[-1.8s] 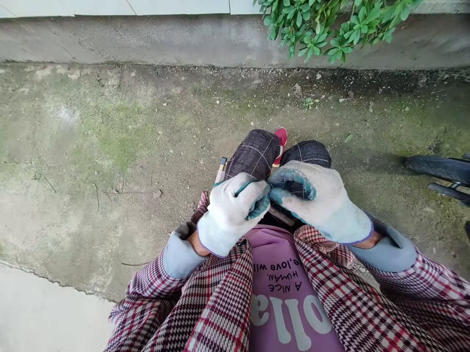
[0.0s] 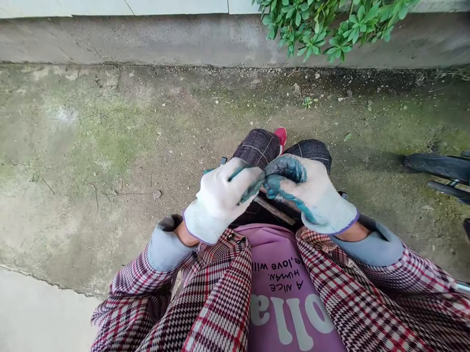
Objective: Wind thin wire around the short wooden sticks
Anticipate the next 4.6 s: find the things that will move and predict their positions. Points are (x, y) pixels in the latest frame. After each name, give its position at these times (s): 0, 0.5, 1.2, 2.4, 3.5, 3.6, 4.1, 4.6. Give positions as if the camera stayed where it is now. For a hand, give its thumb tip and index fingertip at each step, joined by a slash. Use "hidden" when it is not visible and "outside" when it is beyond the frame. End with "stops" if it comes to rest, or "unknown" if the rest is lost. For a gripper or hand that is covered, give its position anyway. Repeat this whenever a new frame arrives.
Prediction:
thin wire: (264, 182) (264, 184) (264, 186) hidden hidden hidden (293, 163) (267, 175)
left hand: (252, 182)/(259, 175) (253, 185)/(256, 184) (257, 182)/(255, 191) unknown
right hand: (270, 181)/(267, 177) (269, 190)/(265, 190) (274, 183)/(267, 186) (264, 203)/(270, 202) (273, 188)/(258, 174) (278, 190)/(262, 177) (311, 167)/(302, 166) (290, 177)/(277, 175)

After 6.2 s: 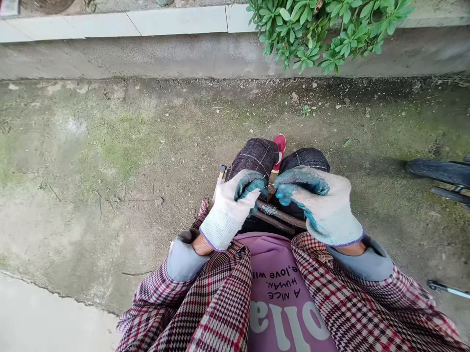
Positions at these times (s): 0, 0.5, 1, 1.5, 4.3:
left hand: (260, 187)/(262, 184) (268, 191)/(272, 192) (268, 186)/(268, 191) (270, 190)/(273, 192) (264, 202)/(266, 202)
right hand: (281, 187)/(279, 183) (281, 189)/(278, 185) (281, 188)/(280, 184) (283, 191)/(273, 181) (278, 198)/(281, 201)

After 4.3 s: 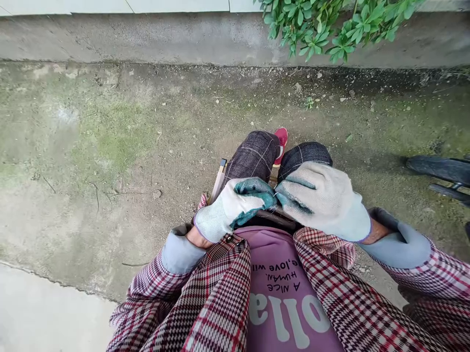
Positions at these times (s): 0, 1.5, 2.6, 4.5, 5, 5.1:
right hand: (282, 195)/(283, 198) (277, 195)/(274, 196) (276, 205)/(266, 203) (266, 213)/(261, 216) (268, 208)/(265, 208) (268, 203)/(266, 205)

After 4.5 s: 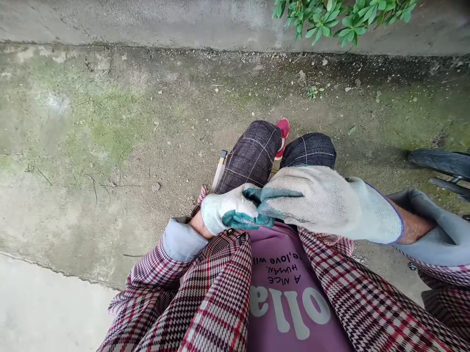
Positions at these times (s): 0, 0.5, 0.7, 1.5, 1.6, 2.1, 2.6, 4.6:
thin wire: hidden hidden hidden (265, 176) (263, 174) (275, 174) hidden (266, 194)
right hand: (269, 205)/(263, 208) (271, 200)/(267, 200) (271, 195)/(268, 197) (276, 176)/(270, 175) (268, 173)/(267, 174) (286, 175)/(278, 174) (276, 186)/(266, 185) (268, 192)/(267, 190)

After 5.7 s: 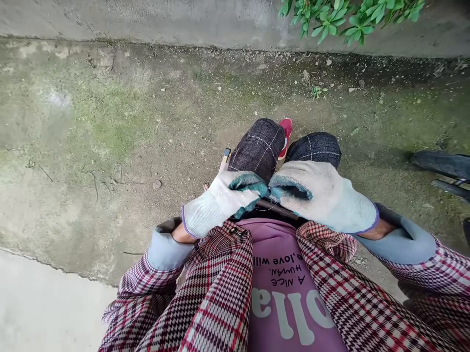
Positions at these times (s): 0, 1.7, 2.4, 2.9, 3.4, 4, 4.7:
bundle of short wooden sticks: (276, 204) (275, 203) (267, 195) (271, 208) (276, 209) (278, 212) (274, 208)
left hand: (266, 191)/(259, 199) (260, 190)/(263, 191) (262, 208)/(269, 214) (265, 201)/(267, 204) (260, 202)/(264, 203) (271, 208)/(273, 202) unknown
right hand: (279, 192)/(273, 193) (282, 190)/(272, 190) (277, 201)/(279, 216) (276, 203)/(279, 208) (277, 197)/(275, 202) (281, 203)/(283, 209) (268, 208)/(261, 196)

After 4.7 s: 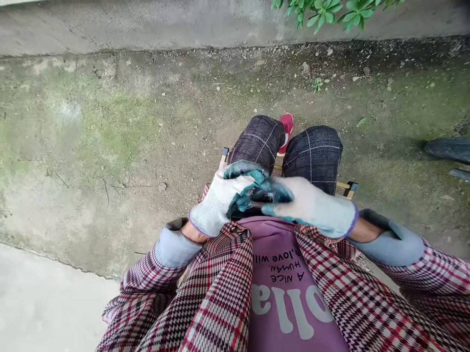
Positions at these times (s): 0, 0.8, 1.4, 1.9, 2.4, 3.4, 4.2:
bundle of short wooden sticks: (270, 204) (264, 198) (282, 195) (282, 194) (283, 192) (278, 194) hidden
right hand: (264, 205)/(258, 194) (267, 190)/(256, 176) (295, 169)/(292, 171) (298, 167)/(296, 169) (297, 181)/(287, 162) (274, 196)/(292, 200) (276, 203)/(285, 202)

